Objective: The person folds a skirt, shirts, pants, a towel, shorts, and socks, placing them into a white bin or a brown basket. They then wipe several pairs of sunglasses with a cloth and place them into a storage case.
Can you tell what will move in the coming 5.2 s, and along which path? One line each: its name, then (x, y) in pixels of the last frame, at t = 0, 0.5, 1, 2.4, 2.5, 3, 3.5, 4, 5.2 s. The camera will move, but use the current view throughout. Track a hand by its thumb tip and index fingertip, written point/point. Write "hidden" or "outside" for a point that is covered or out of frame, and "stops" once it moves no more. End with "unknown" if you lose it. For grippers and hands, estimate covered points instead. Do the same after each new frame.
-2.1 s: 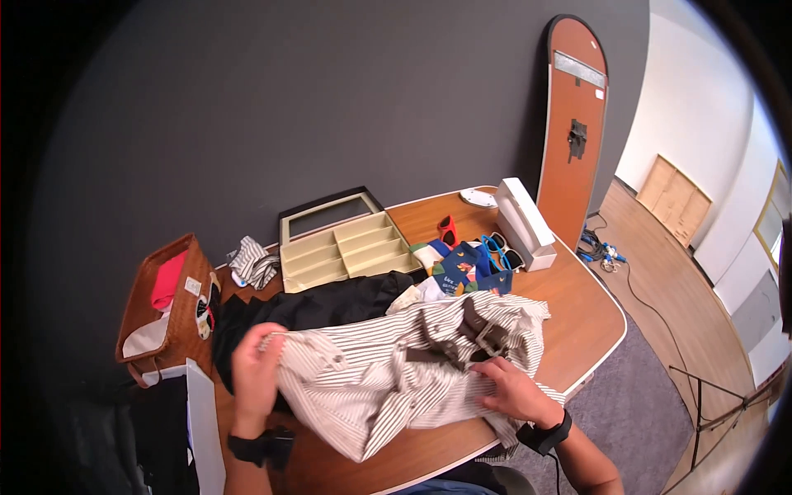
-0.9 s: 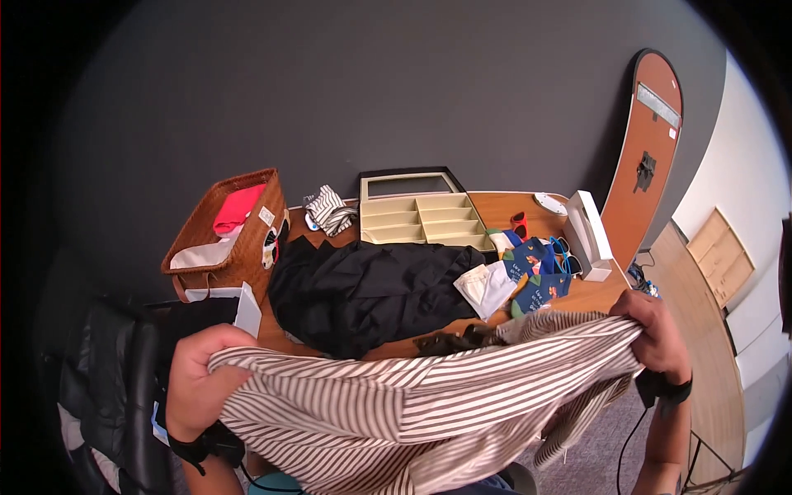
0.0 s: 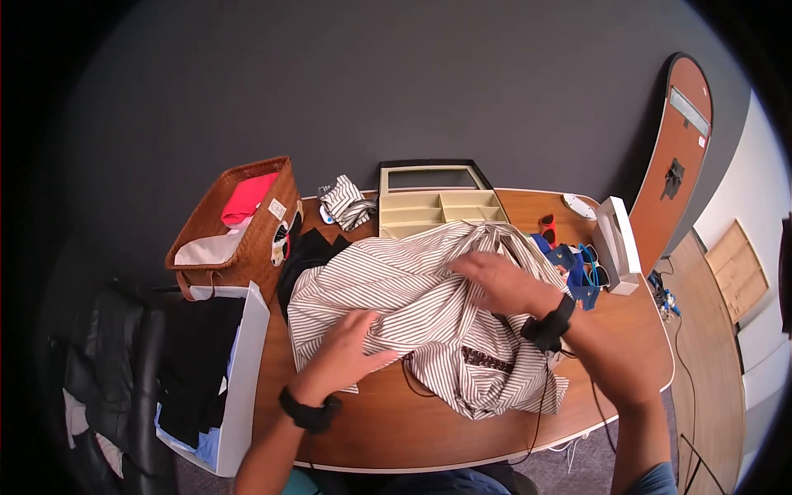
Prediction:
striped shirt with brown lacing: (421, 309) (422, 331) (404, 354) (412, 351) (411, 351) (415, 368) (403, 365) (431, 347) (428, 343)
left hand: (381, 335)/(375, 314) (328, 401)/(337, 401) (322, 410)/(323, 412) (379, 425)/(388, 404) (375, 423)/(384, 403) (334, 434)/(358, 413) (323, 308)/(315, 290) (375, 281)/(370, 272) (340, 271)/(339, 261)
right hand: (479, 294)/(453, 265) (550, 366)/(534, 345) (520, 356)/(526, 331) (511, 397)/(530, 389) (511, 394)/(521, 389) (571, 444)/(556, 440) (525, 394)/(528, 375) (560, 326)/(560, 318) (573, 258)/(568, 242)

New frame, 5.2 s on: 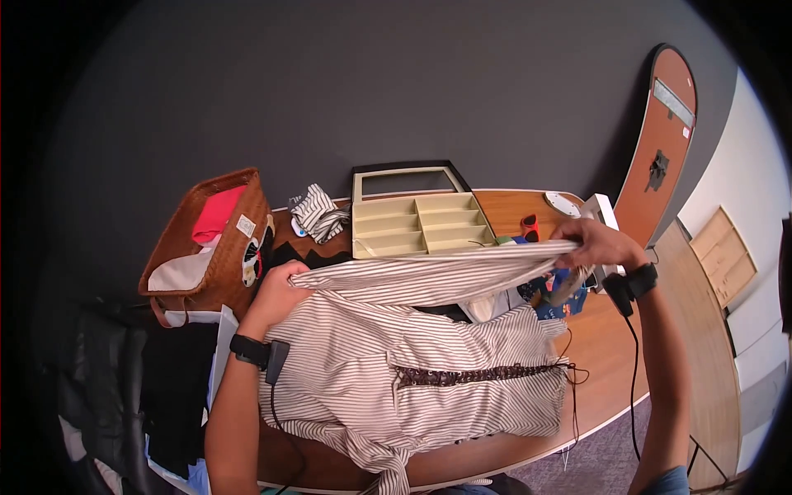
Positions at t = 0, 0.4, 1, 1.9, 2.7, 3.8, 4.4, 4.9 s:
striped shirt with brown lacing: (408, 365) (404, 376) (414, 375) (399, 385) (384, 384) (382, 384) (380, 386) (376, 386)
left hand: (312, 292)/(310, 281) (295, 295)/(297, 285) (301, 305)/(299, 286) (365, 470)/(385, 457) (364, 451)/(373, 436) (371, 446)/(366, 420) (375, 461)/(368, 456) (359, 469)/(357, 474)
right hand: (560, 267)/(554, 249) (551, 357)/(550, 338) (543, 416)/(539, 380) (549, 265)/(547, 246) (445, 484)/(416, 482) (570, 354)/(547, 313) (578, 271)/(560, 252) (411, 285)/(398, 260)

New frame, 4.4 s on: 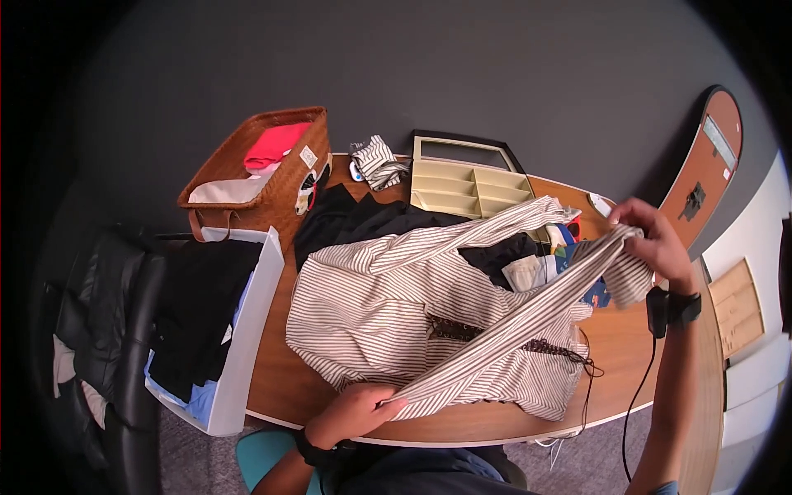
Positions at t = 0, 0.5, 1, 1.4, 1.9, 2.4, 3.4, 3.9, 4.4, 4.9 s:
striped shirt with brown lacing: (433, 322) (422, 326) (431, 322) (433, 315) (440, 309) (430, 315) (419, 305) (428, 312) stops
left hand: (402, 405)/(394, 401) (385, 412)/(378, 419) (386, 299)/(385, 275) (385, 214)/(395, 209) (445, 242)/(442, 231) (424, 250)/(429, 250) (353, 326)/(359, 304) (365, 360)/(342, 310) (344, 350)/(349, 338) (346, 351)/(346, 328)
right hand: (626, 249)/(613, 230) (473, 236)/(463, 213) (524, 235)/(513, 204) (516, 216)/(511, 202) (544, 184)/(541, 171) (480, 247)/(473, 223) (546, 258)/(527, 237) (534, 379)/(535, 339) (559, 351)/(562, 341) (563, 358)/(571, 336)

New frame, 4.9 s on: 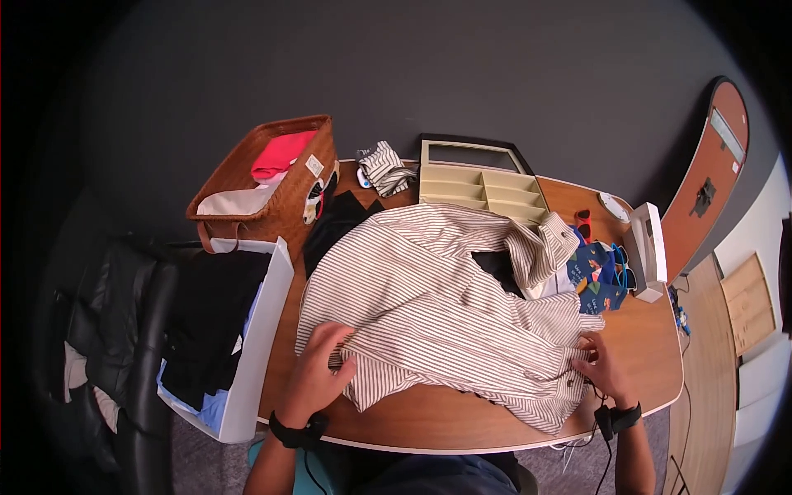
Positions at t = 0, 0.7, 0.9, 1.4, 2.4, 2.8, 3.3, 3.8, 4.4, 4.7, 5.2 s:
striped shirt with brown lacing: (436, 322) (447, 317) (445, 315) (453, 322) (456, 349) (456, 342) (439, 338) (511, 340) (537, 357) stops
left hand: (355, 361)/(354, 338) (383, 380)/(376, 358) (379, 378)/(374, 359) (422, 276)/(432, 242) (383, 299)/(357, 302) (370, 291)/(354, 289) (323, 305)/(321, 289) (505, 324)/(509, 294) (508, 393)/(538, 377) (467, 409)/(503, 395) (487, 345)/(482, 340)
right hand: (574, 364)/(583, 341) (550, 274)/(554, 254) (569, 236)/(574, 231) (569, 399)/(565, 389) (569, 345)/(572, 347) (564, 337)/(570, 324) (450, 365)/(443, 319) (528, 336)/(496, 315) (588, 361)/(593, 339) (559, 374)/(559, 346) (587, 385)/(568, 335)

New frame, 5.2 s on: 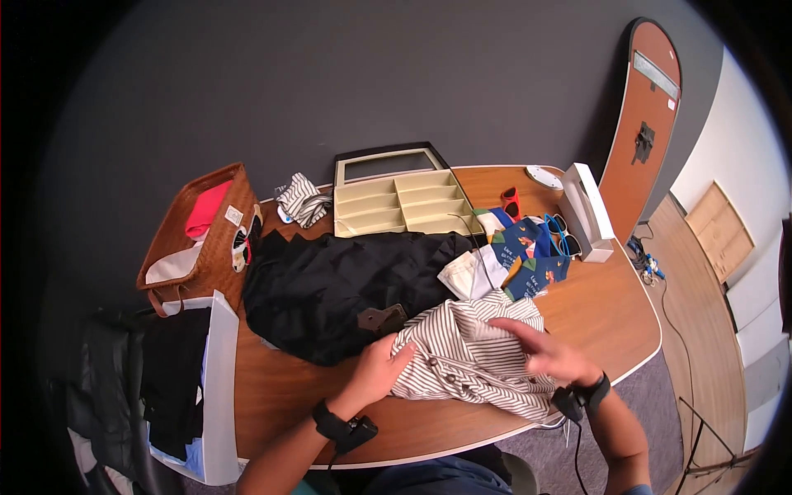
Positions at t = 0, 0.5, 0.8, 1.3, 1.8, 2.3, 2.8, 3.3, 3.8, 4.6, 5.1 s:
striped shirt with brown lacing: (468, 353) (471, 351) (463, 348) (458, 351) (459, 336) (311, 258) (303, 329) (312, 359) (346, 398) (298, 328) (147, 188)
left hand: (413, 352)/(411, 346) (408, 338)/(405, 341) (407, 343)/(387, 328) (418, 361)/(410, 326) (375, 319)/(350, 255) (297, 273)/(294, 240) (282, 322)/(282, 300) (291, 352)/(289, 334) (303, 402)/(318, 402) (283, 355)/(283, 332) (137, 203)/(148, 193)
right hand: (518, 374)/(494, 324) (531, 359)/(527, 351) (521, 344)/(523, 330) (452, 362)/(441, 294) (461, 326)/(443, 292) (330, 240)/(332, 201) (345, 369)/(329, 359) (335, 398)/(330, 381) (379, 347)/(350, 370) (318, 343)/(314, 306) (311, 361)/(303, 350)

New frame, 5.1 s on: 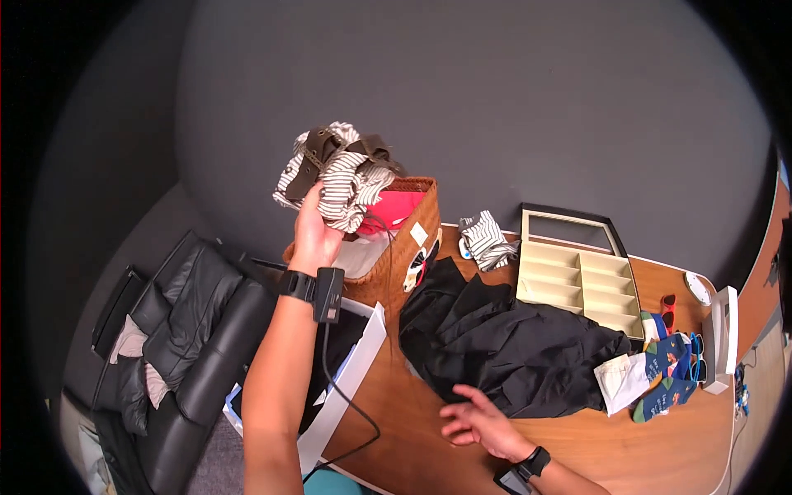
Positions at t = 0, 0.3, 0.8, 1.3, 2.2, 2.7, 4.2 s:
striped shirt with brown lacing: (337, 173) (359, 243) (360, 242) (364, 245) (360, 258) (356, 243) (353, 250)
left hand: (320, 184)/(336, 178) (361, 234)/(361, 240) (348, 259)/(332, 228) (354, 242)/(357, 219) (399, 238)/(402, 235) (330, 248)/(334, 239) (465, 353)/(468, 333)
right hand: (459, 413)/(451, 396) (449, 437)/(433, 428) (451, 437)/(434, 430) (448, 439)/(434, 430) (465, 427)/(449, 397) (460, 434)/(442, 418) (530, 411)/(524, 394)

